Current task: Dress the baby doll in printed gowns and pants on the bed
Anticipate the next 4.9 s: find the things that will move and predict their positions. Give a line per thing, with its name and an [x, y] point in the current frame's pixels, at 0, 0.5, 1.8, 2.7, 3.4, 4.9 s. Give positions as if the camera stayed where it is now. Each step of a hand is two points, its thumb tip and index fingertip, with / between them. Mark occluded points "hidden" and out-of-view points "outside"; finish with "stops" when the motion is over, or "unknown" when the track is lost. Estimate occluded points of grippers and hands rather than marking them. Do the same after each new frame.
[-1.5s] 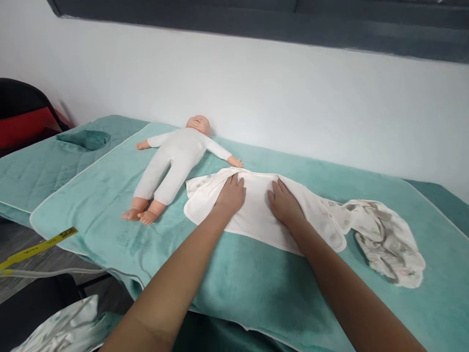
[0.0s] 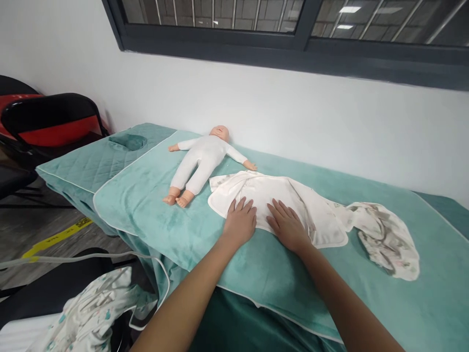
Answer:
baby doll with white body: [205, 155] [205, 155] [220, 153] [280, 201] [282, 200] [284, 198]
printed long-sleeved baby gown: [267, 203] [267, 202] [267, 202] [267, 202] [267, 208] [287, 210]
left hand: [256, 218]/[257, 211] [256, 219]/[258, 214] [209, 152]/[213, 152] [260, 194]/[264, 196] [246, 187]/[246, 180] [240, 184]/[240, 178]
right hand: [269, 219]/[267, 207] [268, 220]/[266, 208] [234, 123]/[232, 134] [282, 165]/[287, 161] [248, 167]/[244, 161] [310, 190]/[310, 203]

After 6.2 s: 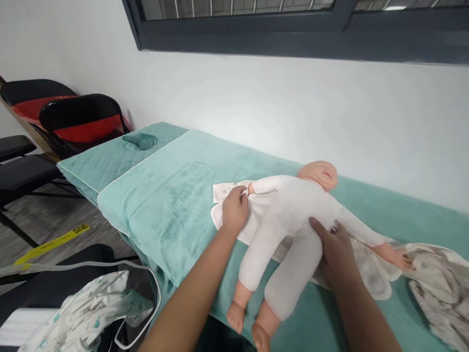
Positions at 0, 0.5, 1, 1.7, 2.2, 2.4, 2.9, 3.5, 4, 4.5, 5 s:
baby doll with white body: [297, 213] [288, 221] [279, 224] [279, 220] [282, 222] [280, 222] [277, 222] [270, 212] [263, 211] [260, 209] [273, 221]
printed long-sleeved baby gown: [302, 233] [320, 238] [304, 221] [294, 217] [295, 223] [295, 221] [290, 221] [299, 228] [289, 230] [294, 227] [301, 224]
left hand: [243, 196]/[247, 189] [270, 187]/[278, 181] [327, 234]/[332, 232] [299, 240]/[297, 243] [303, 194]/[291, 189] [298, 186]/[295, 191] [295, 184]/[295, 184] [325, 211]/[331, 209] [307, 196]/[313, 196] [305, 205]/[307, 199] [318, 200]/[326, 204]
right hand: [312, 218]/[317, 212] [303, 224]/[306, 215] [307, 225]/[308, 214] [305, 223]/[310, 214] [306, 223]/[306, 212] [305, 224]/[308, 212] [304, 225]/[309, 212] [311, 229]/[300, 213] [344, 230]/[345, 236] unknown

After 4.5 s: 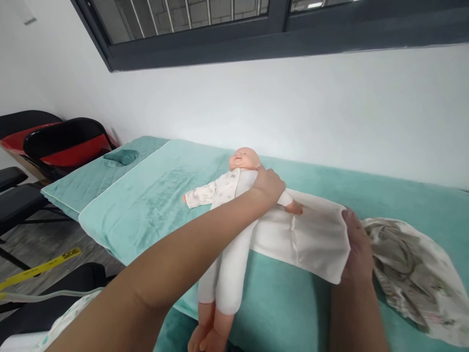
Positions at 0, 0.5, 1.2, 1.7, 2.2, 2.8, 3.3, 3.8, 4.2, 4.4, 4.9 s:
baby doll with white body: [236, 207] [244, 217] [241, 220] [241, 220] [241, 220] [240, 220] [234, 223] [228, 224] [204, 255] stops
printed long-sleeved baby gown: [263, 221] [263, 216] [238, 210] [226, 212] [223, 214] [225, 222] stops
printed baby pants: [414, 274] [414, 274] [414, 274] [414, 274] [414, 274] [414, 274] [414, 274] [422, 271] [399, 276] [376, 281] [195, 158]
left hand: [271, 198]/[274, 191] [276, 191]/[283, 193] [211, 229]/[222, 220] [207, 242]/[214, 233] [202, 240]/[204, 240] [187, 195]/[195, 190] [175, 195]/[177, 189] [181, 191]/[180, 187] [188, 205]/[195, 193] [219, 229]/[226, 214] [231, 247]/[219, 210]

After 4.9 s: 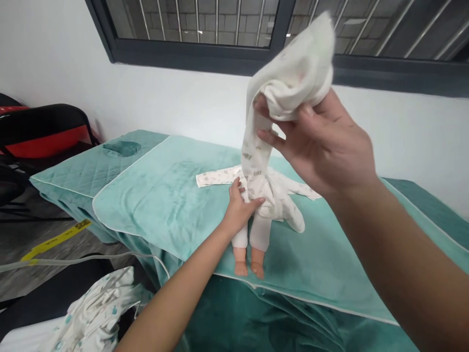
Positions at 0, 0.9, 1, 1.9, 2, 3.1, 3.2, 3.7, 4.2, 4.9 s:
baby doll with white body: [253, 198] [253, 198] [253, 198] [253, 198] [253, 198] [253, 198] [253, 198] [253, 198] [262, 195] [260, 180]
printed baby pants: [267, 132] [276, 187] [280, 186] [263, 207] [257, 207] [254, 215] [252, 214] [260, 276] [260, 277] [254, 231]
left hand: [264, 199]/[246, 181] [256, 177]/[271, 160] [250, 160]/[260, 151] [258, 143]/[259, 151] [260, 151]/[260, 163] [257, 178]/[256, 173] [260, 183]/[261, 180] [258, 253]/[259, 249] [260, 266]/[261, 263] [252, 209]/[259, 207]
right hand: [294, 105]/[282, 87] [268, 156]/[268, 128] [267, 150]/[272, 141] [265, 159]/[255, 170] [259, 188]/[251, 189] [257, 193]/[247, 194] [261, 187]/[250, 187] [263, 269]/[260, 262] [269, 259]/[273, 263] [270, 216]/[275, 215]

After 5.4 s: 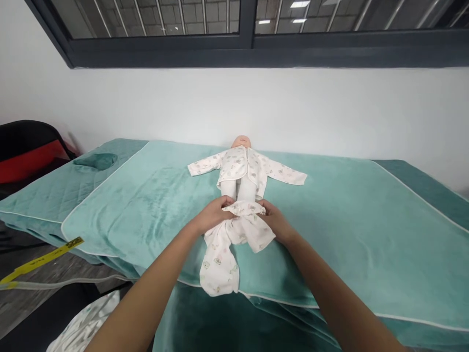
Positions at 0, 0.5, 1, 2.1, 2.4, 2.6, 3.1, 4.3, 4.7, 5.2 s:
printed baby pants: [233, 235] [236, 233] [240, 216] [223, 218] [228, 208] stops
left hand: [239, 215]/[239, 208] [247, 222]/[249, 214] [241, 188]/[245, 185] [220, 191]/[223, 188] [226, 195]/[231, 185] [224, 190]/[229, 186] [224, 192]/[231, 193] [220, 190]/[229, 191] [227, 203]/[233, 193] [221, 193]/[231, 193]
right hand: [252, 213]/[254, 211] [259, 211]/[257, 207] [263, 209]/[256, 199] [222, 198]/[228, 193] [231, 178]/[234, 178] [230, 185]/[229, 184] [225, 185]/[224, 185] [224, 201]/[219, 197] [224, 194]/[219, 193] [225, 209]/[217, 201]

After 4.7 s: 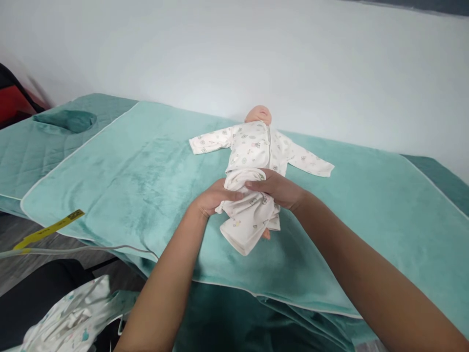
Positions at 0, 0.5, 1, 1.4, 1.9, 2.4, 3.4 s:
printed baby pants: [248, 206] [247, 208] [249, 205] [246, 205] [255, 229] [250, 234] [249, 235]
left hand: [245, 197]/[251, 183] [239, 183]/[248, 183] [245, 198]/[250, 183] [242, 182]/[246, 180] [246, 223]/[237, 208] [247, 238]/[241, 222] [243, 233]/[238, 223]
right hand: [245, 186]/[234, 182] [245, 207]/[231, 193] [246, 184]/[234, 178] [238, 197]/[231, 185] [244, 218]/[243, 203] [245, 212]/[246, 206] [249, 212]/[251, 211]

